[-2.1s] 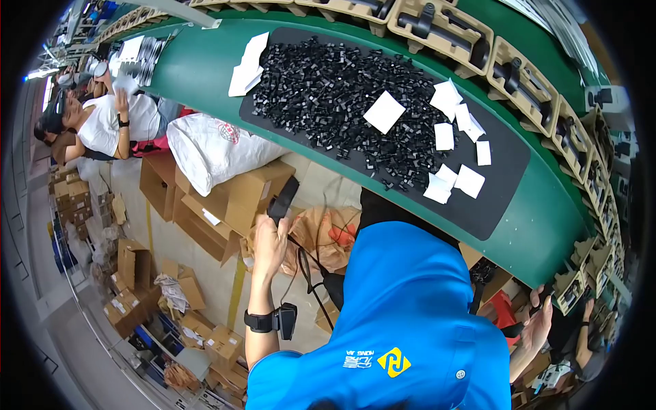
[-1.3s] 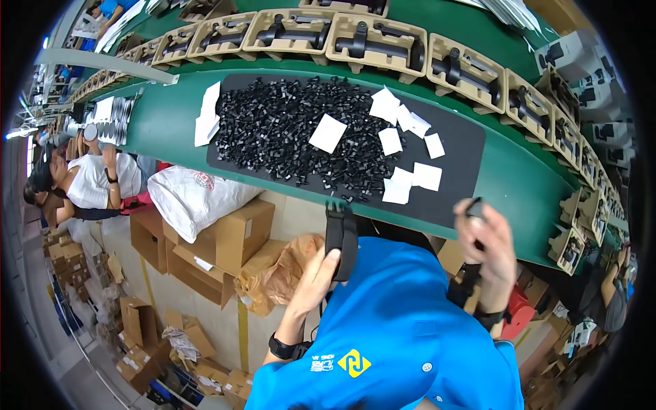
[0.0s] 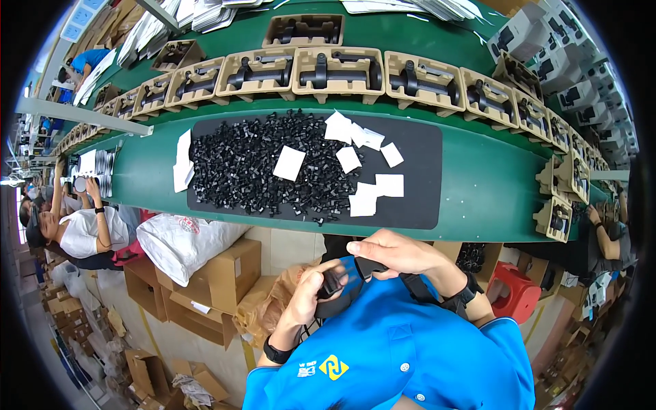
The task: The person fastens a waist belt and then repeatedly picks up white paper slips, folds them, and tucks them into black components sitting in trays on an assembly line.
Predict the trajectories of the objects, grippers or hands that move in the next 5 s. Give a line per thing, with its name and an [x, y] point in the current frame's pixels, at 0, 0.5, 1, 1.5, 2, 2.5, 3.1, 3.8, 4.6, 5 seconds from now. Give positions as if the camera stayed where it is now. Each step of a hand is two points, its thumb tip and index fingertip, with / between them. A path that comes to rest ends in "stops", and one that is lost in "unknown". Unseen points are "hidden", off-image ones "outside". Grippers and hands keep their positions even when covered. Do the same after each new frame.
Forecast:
left hand: [315, 266]/[342, 271] [348, 274]/[341, 293] [346, 276]/[345, 292] [324, 246]/[344, 240] [335, 284]/[328, 284] [342, 291]/[338, 272] [350, 285]/[340, 267] [346, 287]/[338, 291] [316, 285]/[313, 302] [314, 275]/[314, 307]
right hand: [352, 242]/[377, 267] [349, 251]/[377, 274] [350, 255]/[372, 280] [343, 287]/[332, 259] [360, 273]/[350, 250] [354, 286]/[341, 261] [357, 285]/[341, 259] [357, 298]/[342, 276] [326, 299]/[341, 282] [322, 307]/[330, 284]

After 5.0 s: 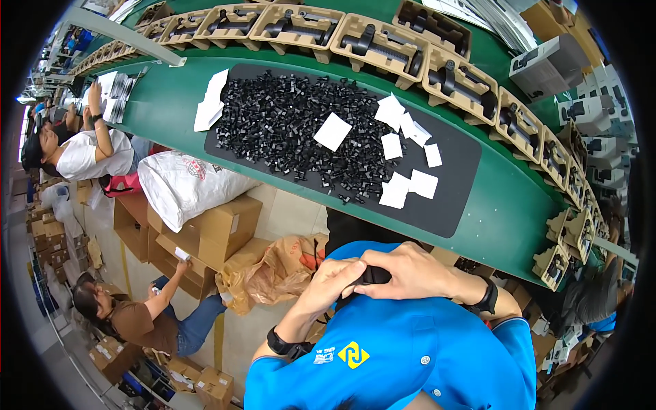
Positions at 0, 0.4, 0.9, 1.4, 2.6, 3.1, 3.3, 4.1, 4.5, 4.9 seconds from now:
left hand: [358, 262]/[346, 293] [335, 257]/[327, 290] [347, 274]/[338, 273] [336, 275]/[331, 269] [331, 263]/[335, 262] [360, 280]/[362, 278] [383, 290]/[380, 278] [350, 286]/[345, 276] [356, 287]/[360, 278] [333, 281]/[328, 283]
right hand: [360, 296]/[369, 274] [358, 297]/[363, 284] [348, 267]/[346, 262] [336, 269]/[331, 242] [346, 277]/[343, 275] [378, 283]/[372, 273] [395, 276]/[394, 265] [359, 289]/[352, 286] [369, 270]/[362, 270] [376, 205]/[379, 180]

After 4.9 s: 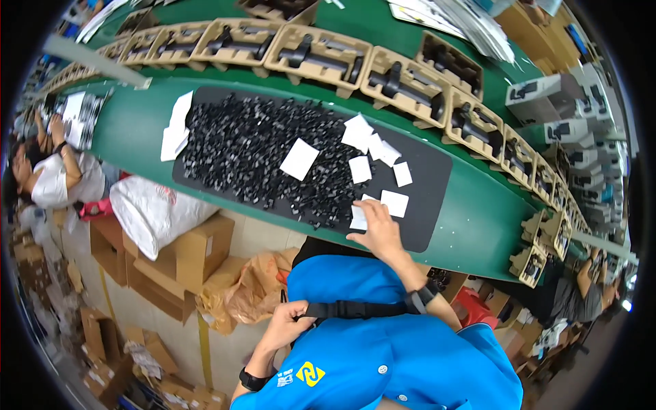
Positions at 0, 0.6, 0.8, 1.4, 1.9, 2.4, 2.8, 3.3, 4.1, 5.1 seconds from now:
white paper slip: [360, 218] [428, 211] [490, 211] [554, 188] hidden hidden hidden hidden hidden hidden
white paper slip: [394, 203] [394, 203] [394, 203] hidden hidden [435, 209] [519, 229] [541, 173] hidden hidden
white paper slip: [369, 201] [369, 201] [369, 201] [369, 201] [369, 201] [369, 201] [369, 201] [369, 201] [367, 196] [430, 205]
left hand: [316, 317]/[312, 320] [355, 301]/[345, 293] [380, 276]/[374, 274] [382, 213]/[382, 187] [347, 208]/[347, 192] [428, 203]/[419, 200] [507, 230]/[516, 225] [335, 198]/[331, 187] [336, 210]/[342, 201] [362, 182]/[349, 163]
right hand: [354, 236]/[357, 211] [437, 207]/[428, 204] [497, 206]/[489, 199] [557, 182]/[557, 178] [544, 182]/[543, 178] [559, 198]/[556, 191] [511, 213]/[494, 221] [540, 174]/[544, 174] [540, 172]/[541, 175] [540, 169]/[540, 168]

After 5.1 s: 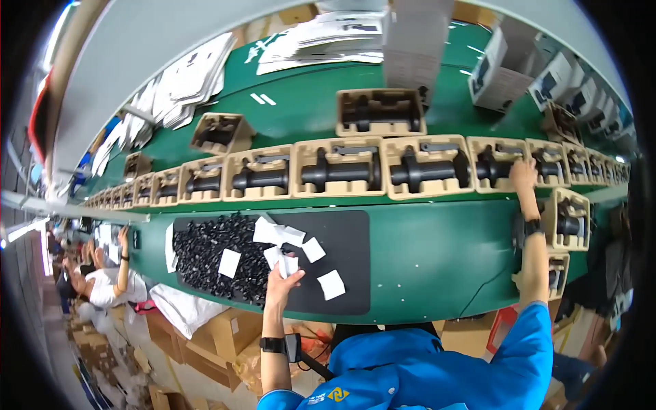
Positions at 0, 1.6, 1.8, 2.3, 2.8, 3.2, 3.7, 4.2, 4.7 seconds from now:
white paper slip: [314, 250] [446, 174] [461, 170] [459, 166] hidden hidden hidden hidden hidden
white paper slip: [331, 285] [331, 285] [331, 285] [331, 285] [331, 285] [331, 285] [331, 285] [289, 294] [303, 288]
white paper slip: [288, 266] [373, 116] hidden hidden hidden hidden hidden hidden hidden
left hand: [302, 271]/[292, 257] [379, 115]/[374, 109] [397, 114]/[387, 107] [348, 141]/[349, 140] [400, 118]/[400, 116] [400, 117]/[405, 101] [203, 214]/[214, 197] [267, 300]/[271, 290] [287, 288]/[295, 281]
right hand: [514, 164]/[515, 162] [452, 189]/[453, 176] [458, 175]/[458, 169] [455, 177]/[455, 175] [463, 202]/[465, 202] [449, 250]/[450, 244] [315, 311]/[314, 290] [291, 292]/[299, 283] [304, 289]/[304, 283]

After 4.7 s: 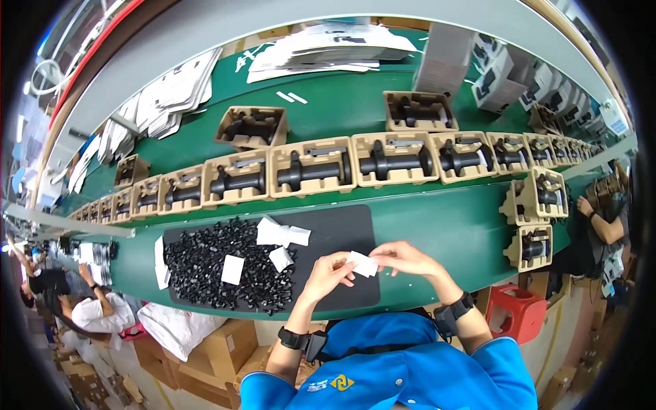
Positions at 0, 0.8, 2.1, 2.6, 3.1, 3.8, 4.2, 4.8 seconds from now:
white paper slip: [363, 264] [429, 150] hidden hidden hidden hidden hidden hidden
white paper slip: [281, 258] [281, 258] [236, 177] hidden hidden hidden hidden hidden
left hand: [353, 263]/[358, 256] [258, 279]/[252, 272] [224, 178]/[226, 172] [253, 127]/[256, 120] [259, 147]/[261, 141] [260, 142]/[265, 145] [266, 137]/[269, 126] [222, 371]/[228, 364]
right hand: [373, 260]/[368, 256] [426, 153]/[431, 157] [356, 168]/[361, 171] [357, 177]/[359, 176] [351, 179]/[355, 174] [373, 222]/[374, 217] [329, 280]/[333, 273] [268, 386]/[266, 371]

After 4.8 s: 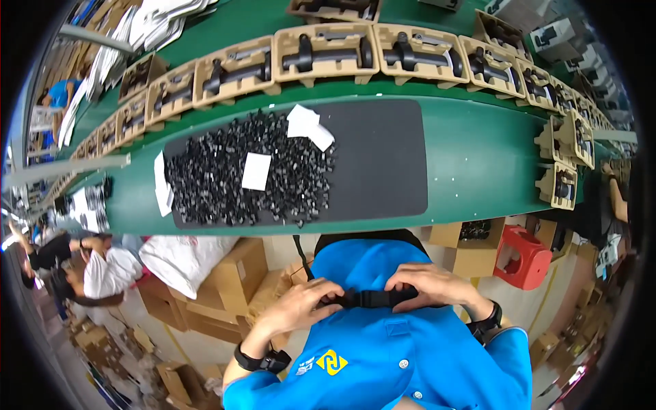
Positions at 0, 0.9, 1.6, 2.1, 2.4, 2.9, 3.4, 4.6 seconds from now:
left hand: [338, 304]/[342, 292] [328, 288]/[320, 286] [330, 290]/[332, 306] [318, 297]/[324, 319] [295, 287]/[309, 314] [300, 293]/[313, 311] [305, 297]/[309, 320] [306, 305]/[317, 333]
right hand: [396, 308]/[391, 290] [358, 294]/[352, 284] [346, 308]/[339, 290] [338, 318]/[331, 299] [334, 304]/[332, 300] [323, 290]/[326, 297] [326, 296]/[319, 288] [314, 334]/[324, 307]

